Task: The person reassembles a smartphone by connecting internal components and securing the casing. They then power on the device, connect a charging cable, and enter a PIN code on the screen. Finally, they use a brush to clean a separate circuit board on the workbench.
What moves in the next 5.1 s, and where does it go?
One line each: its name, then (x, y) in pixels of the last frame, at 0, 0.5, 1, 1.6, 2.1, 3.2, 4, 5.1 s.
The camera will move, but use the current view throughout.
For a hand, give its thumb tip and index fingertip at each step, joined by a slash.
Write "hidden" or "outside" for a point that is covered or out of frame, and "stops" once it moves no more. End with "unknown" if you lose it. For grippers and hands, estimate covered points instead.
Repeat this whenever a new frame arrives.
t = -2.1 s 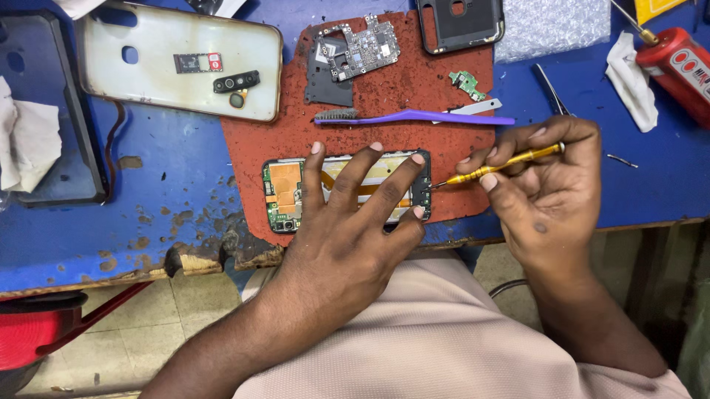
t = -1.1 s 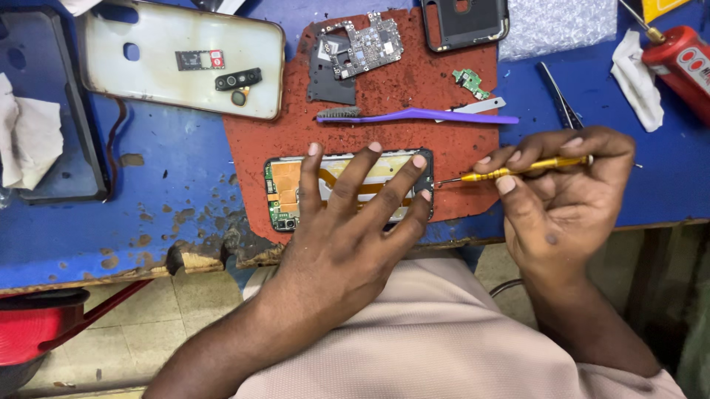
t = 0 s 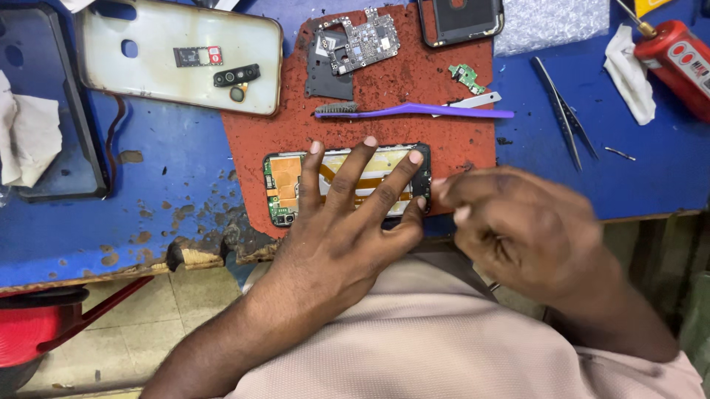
black Infinix smartphone: (347, 185) (342, 187) (344, 187) (346, 188) (347, 189) (345, 187) (359, 189) (273, 243)
gold precision screwdriver: (475, 186) (438, 197) (452, 192) (468, 187) (447, 188) (629, 151) (522, 164) (445, 177)
left hand: (384, 227)/(410, 218) (384, 239)/(404, 227) (387, 241)/(408, 225) (383, 241)/(410, 222) (386, 239)/(413, 224) (382, 232)/(411, 212) (393, 226)/(417, 197) (289, 254)/(265, 176)
right hand: (453, 213)/(487, 212) (447, 222)/(461, 210) (454, 222)/(464, 210) (443, 194)/(473, 173) (436, 200)/(468, 173) (570, 141)/(572, 142) (511, 149)/(524, 136) (410, 109)/(398, 88)

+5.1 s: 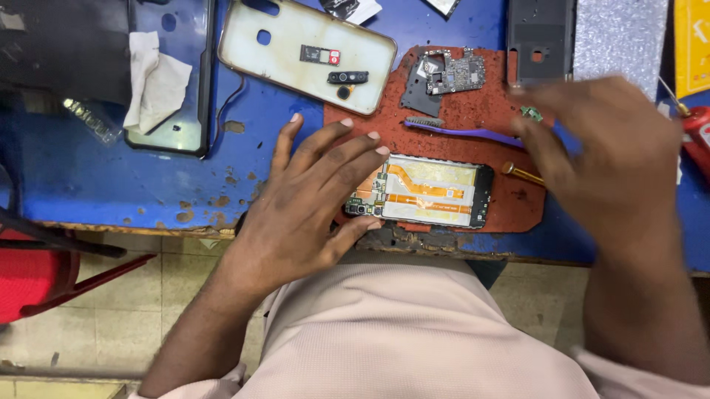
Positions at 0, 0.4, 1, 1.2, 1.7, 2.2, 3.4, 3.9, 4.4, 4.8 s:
black Infinix smartphone: (413, 190) (413, 190) (427, 183) (425, 181) (428, 184) (427, 183) (423, 185) (416, 185) (420, 185) (423, 186)
silver phone battery: hidden hidden (603, 51) (556, 130) (451, 191) (443, 189) (441, 190) (429, 190) (434, 193) (437, 190)
left hand: (372, 228)/(381, 150) (350, 204)/(346, 154) (365, 210)/(380, 181) (364, 205)/(377, 178) (365, 209)/(381, 180) (374, 213)/(384, 176) (393, 230)/(399, 203) (395, 229)/(396, 206) (389, 227)/(394, 198) (385, 234)/(397, 151)
right hand: (521, 117)/(523, 96) (507, 43)/(516, 15) (623, 35)/(571, 50) (599, 151)/(551, 123) (447, 234)/(436, 184) (440, 238)/(421, 187) (436, 222)/(423, 186) (425, 196)/(395, 164) (442, 178)/(416, 161) (463, 210)/(462, 186)

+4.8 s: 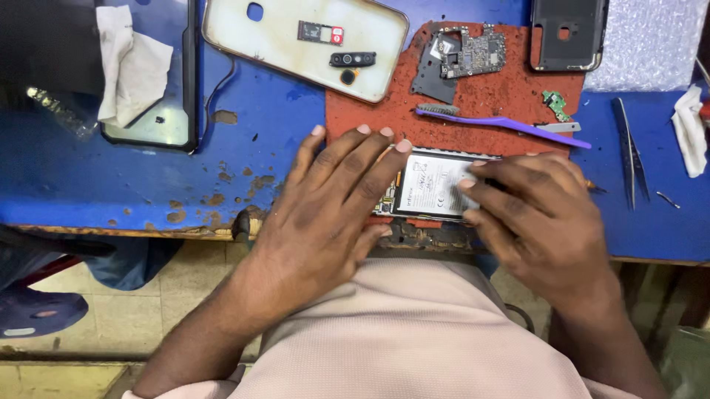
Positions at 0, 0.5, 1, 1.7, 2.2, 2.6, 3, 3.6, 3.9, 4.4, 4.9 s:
black Infinix smartphone: (427, 184) (449, 190) (462, 147) stops
silver phone battery: (440, 186) (465, 180) hidden hidden hidden hidden hidden hidden hidden hidden hidden
left hand: (384, 232)/(399, 146) (414, 245)/(399, 150) (459, 174)/(415, 119) (481, 162)/(416, 113) (488, 166)/(423, 112) (486, 165)/(420, 111) stops
right hand: (467, 208)/(467, 183) (487, 192)/(482, 174) (484, 174)/(498, 146) (510, 178)/(508, 171) (503, 177)/(506, 174) (502, 177)/(505, 175) (501, 179)/(503, 176) (500, 175)/(503, 174) (500, 178)/(502, 174) (503, 176)/(502, 173) (506, 176)/(504, 173)

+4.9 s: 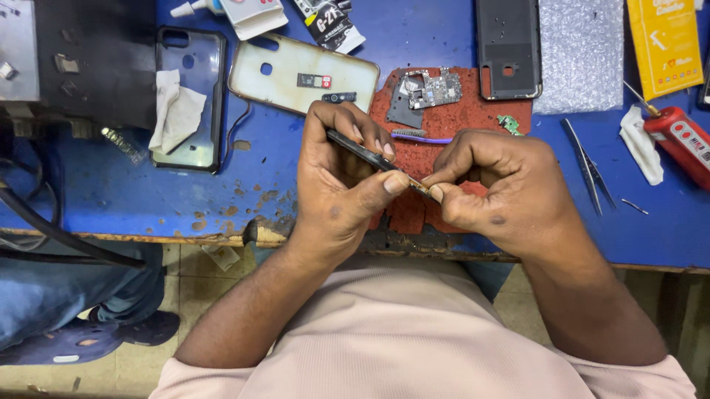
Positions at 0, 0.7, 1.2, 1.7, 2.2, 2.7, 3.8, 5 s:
black Infinix smartphone: (394, 170) (391, 170) (390, 169) (391, 135) (382, 68) (389, 75) (399, 73) (395, 78)
left hand: (403, 179)/(354, 145) (402, 180)/(352, 144) (396, 178)/(349, 143) (358, 110)/(353, 86) (350, 3)/outside (365, 11)/outside (373, 18)/outside (369, 24)/outside
right hand: (443, 193)/(440, 190) (441, 195)/(438, 193) (443, 192)/(439, 187) (413, 175)/(426, 153) (394, 114)/(391, 88) (391, 121)/(387, 88) (399, 124)/(392, 97) (398, 126)/(392, 95)

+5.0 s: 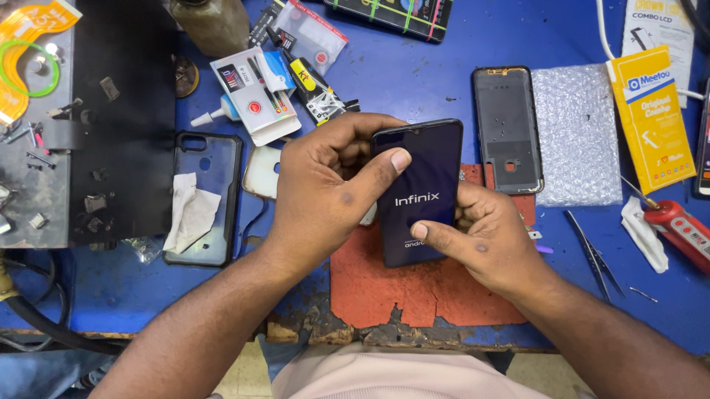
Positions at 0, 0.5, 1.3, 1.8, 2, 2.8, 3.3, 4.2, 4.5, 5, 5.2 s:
black Infinix smartphone: (417, 194) (421, 192) (417, 195) (419, 195) (419, 194) (419, 190) (432, 174) (427, 178) (428, 178) (415, 172) (415, 170)
silver phone battery: hidden hidden hidden hidden hidden hidden (454, 187) (444, 189) (442, 188) (431, 176) (431, 173)
left hand: (398, 160)/(401, 136) (403, 163)/(405, 135) (399, 163)/(400, 133) (397, 159)/(398, 129) (396, 157)/(397, 127) (388, 158)/(384, 131) (347, 129)/(397, 105) (395, 150)/(413, 124) (386, 145)/(410, 122) (371, 133)/(397, 116) (372, 134)/(394, 114)
right hand: (420, 231)/(412, 202) (421, 229)/(413, 204) (422, 232)/(412, 205) (427, 233)/(415, 208) (426, 233)/(413, 213) (461, 230)/(401, 205) (442, 219)/(439, 150) (433, 221)/(427, 159) (434, 219)/(428, 158) (454, 209)/(437, 156) (478, 196)/(441, 151)

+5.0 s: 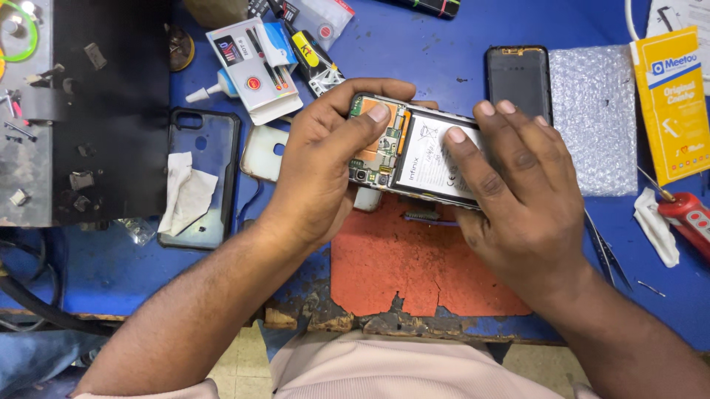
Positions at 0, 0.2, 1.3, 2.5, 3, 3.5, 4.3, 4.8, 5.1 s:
black Infinix smartphone: (427, 153) (427, 150) (431, 135) (430, 150) (411, 150) (401, 162) (386, 167) (400, 153) (395, 151)
bunch of white charging cables: hidden hidden hidden outside outside outside outside (102, 361) (120, 329)
left hand: (383, 109)/(409, 92) (383, 110)/(407, 90) (399, 119)/(395, 100) (317, 363)/(316, 367) (151, 305)/(105, 307) (198, 280)/(206, 278) (277, 330)/(292, 324) (284, 311)/(285, 296) (295, 288)/(293, 272)
right hand: (465, 194)/(452, 136) (491, 180)/(456, 130) (441, 198)/(427, 155) (424, 229)/(426, 150) (417, 216)/(406, 174) (404, 232)/(389, 169) (382, 232)/(380, 174) (401, 212)/(390, 166) (406, 207)/(387, 150)

